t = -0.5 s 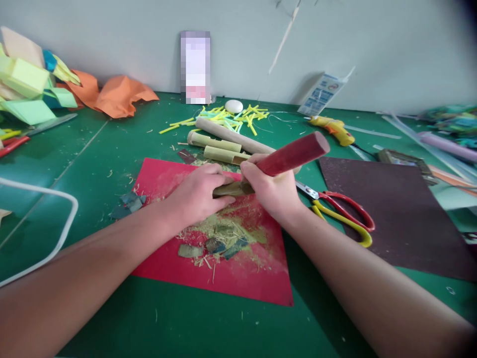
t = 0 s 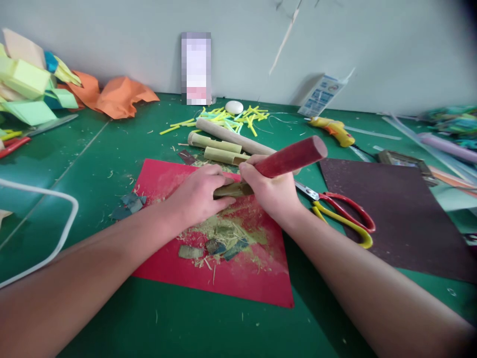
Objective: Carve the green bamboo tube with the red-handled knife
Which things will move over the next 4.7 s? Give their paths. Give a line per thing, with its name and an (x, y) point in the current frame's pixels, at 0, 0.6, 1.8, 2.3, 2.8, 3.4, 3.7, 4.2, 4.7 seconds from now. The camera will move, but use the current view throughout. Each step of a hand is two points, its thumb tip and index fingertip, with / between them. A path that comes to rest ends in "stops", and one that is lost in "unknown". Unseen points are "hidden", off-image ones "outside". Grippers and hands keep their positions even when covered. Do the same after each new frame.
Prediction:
red-handled carving knife: (284, 160) (285, 165) (297, 166) (320, 176) (318, 176) (253, 208) (208, 202) (197, 178) (187, 192)
green bamboo tube: (226, 191) (226, 192) (227, 191) (233, 194) (232, 192) (232, 195) (236, 195) (231, 194) (231, 206)
left hand: (231, 198)/(232, 185) (232, 197)/(234, 186) (230, 199)/(234, 186) (227, 199)/(232, 188) (228, 197)/(231, 186) (255, 231)/(255, 176) (233, 201)/(233, 183) (223, 174)/(217, 166) (224, 187)/(227, 190)
right hand: (242, 167)/(248, 181) (242, 171)/(253, 185) (248, 165)/(252, 182) (263, 161)/(260, 181) (259, 163)/(259, 182) (236, 192)/(239, 200) (229, 195)/(229, 181) (253, 202)/(251, 194) (231, 219)/(245, 213)

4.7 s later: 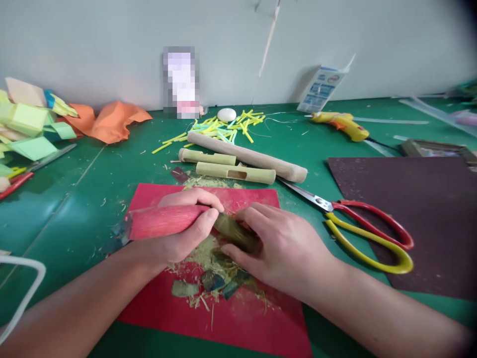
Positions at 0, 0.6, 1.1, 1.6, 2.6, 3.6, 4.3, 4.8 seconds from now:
red-handled carving knife: (173, 220) (172, 220) (183, 227) (185, 221) (177, 211) stops
left hand: (214, 210)/(218, 212) (212, 211)/(222, 216) (228, 217)/(223, 228) (228, 213)/(223, 226) (222, 209)/(217, 225) (223, 209)/(217, 224) (222, 208)/(217, 223) (221, 215)/(211, 231)
right hand: (228, 243)/(244, 234) (228, 237)/(242, 237) stops

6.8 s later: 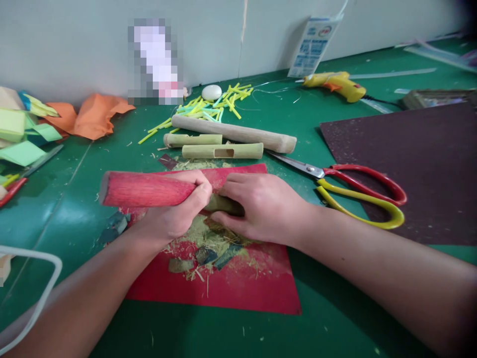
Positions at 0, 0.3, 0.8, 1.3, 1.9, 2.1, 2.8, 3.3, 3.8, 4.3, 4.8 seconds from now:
red-handled carving knife: (155, 190) (158, 191) (159, 197) (158, 191) (170, 204) (151, 192) (161, 196) (158, 190) (163, 200) (153, 194) (135, 172)
green bamboo tube: (216, 203) (216, 204) (217, 205) (216, 204) (219, 202) (214, 201) (217, 203) (216, 202) (218, 201) (215, 200) (201, 205)
left hand: (207, 184)/(201, 205) (208, 184)/(203, 202) (208, 188)/(200, 207) (208, 184)/(202, 203) (212, 197)/(198, 216) (206, 183)/(199, 204) (210, 185)/(203, 203) (211, 184)/(205, 202) (211, 195)/(200, 215) (209, 188)/(200, 208) (199, 174)/(201, 171)
right hand: (216, 214)/(227, 206) (215, 217)/(226, 205) (212, 219)/(225, 210) (215, 218)/(229, 209) (216, 215)/(226, 208) (215, 216)/(228, 206) (215, 217)/(224, 205) (215, 215)/(228, 206) (216, 215)/(224, 206) (215, 212)/(225, 204) (222, 200)/(216, 190)

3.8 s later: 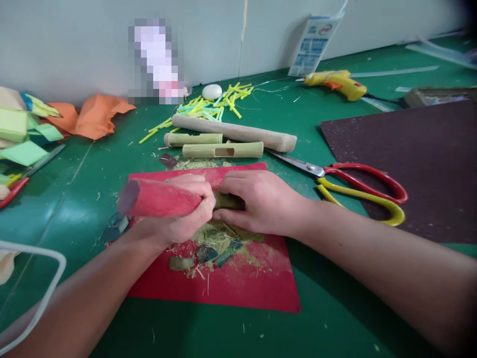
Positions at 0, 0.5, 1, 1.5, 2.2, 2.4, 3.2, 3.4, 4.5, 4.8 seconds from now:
red-handled carving knife: (164, 199) (154, 193) (136, 171) (153, 186) (167, 189) (164, 203) (183, 277) (191, 281) (201, 277) (209, 266)
green bamboo tube: (218, 200) (215, 199) (201, 204) (204, 210) (210, 211) (215, 205) (219, 198) stops
left hand: (211, 194)/(201, 213) (209, 188)/(200, 207) (199, 173)/(201, 171) (206, 182)/(204, 194) (215, 188)/(216, 195) (213, 196)/(215, 194) (229, 253)/(229, 244) (237, 255)/(233, 242) (243, 257)/(232, 251) (246, 259)/(236, 248)
right hand: (216, 214)/(224, 205) (216, 211)/(225, 203) (222, 199)/(216, 189) (230, 196)/(215, 191) (221, 212)/(219, 195) (222, 206)/(221, 184) (255, 170)/(240, 170) (250, 173)/(238, 170) (242, 170)/(232, 169) (236, 174)/(229, 174)

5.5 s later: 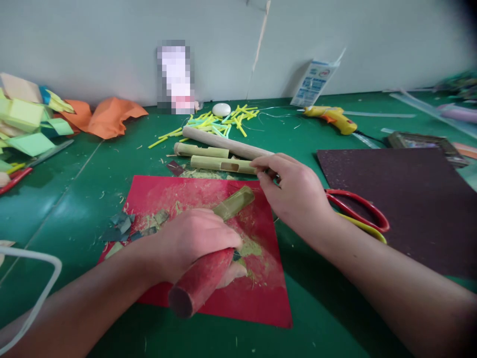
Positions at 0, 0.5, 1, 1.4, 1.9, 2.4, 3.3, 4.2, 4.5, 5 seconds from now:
red-handled carving knife: (205, 276) (203, 277) (196, 265) (200, 271) (174, 232) (170, 199) (173, 198) (168, 209) (159, 210) (145, 215)
green bamboo tube: (225, 209) (224, 209) (224, 209) (224, 209) (223, 204) (211, 212) (210, 212) (212, 208) (210, 210) (208, 210)
left hand: (245, 270)/(232, 258) (243, 267)/(235, 257) (240, 261)/(240, 253) (240, 262)/(240, 254) (228, 239)/(230, 236) (211, 192)/(213, 199) (214, 191)/(215, 197) (211, 197)/(214, 203) (203, 197)/(208, 204) (193, 198)/(198, 211)
right hand: (259, 172)/(248, 172) (249, 185)/(246, 189) (248, 182)/(244, 187) (242, 184)/(242, 190) (247, 186)/(234, 176) (233, 203)/(222, 193) stops

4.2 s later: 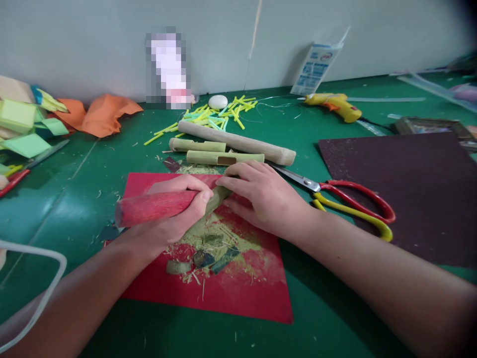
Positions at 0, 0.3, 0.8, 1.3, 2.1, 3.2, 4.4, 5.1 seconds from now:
red-handled carving knife: (162, 206) (154, 208) (139, 213) (151, 213) (167, 212) hidden (144, 230) (159, 215)
left hand: (207, 192)/(211, 199) (199, 193)/(204, 200) (188, 194)/(194, 208) unknown

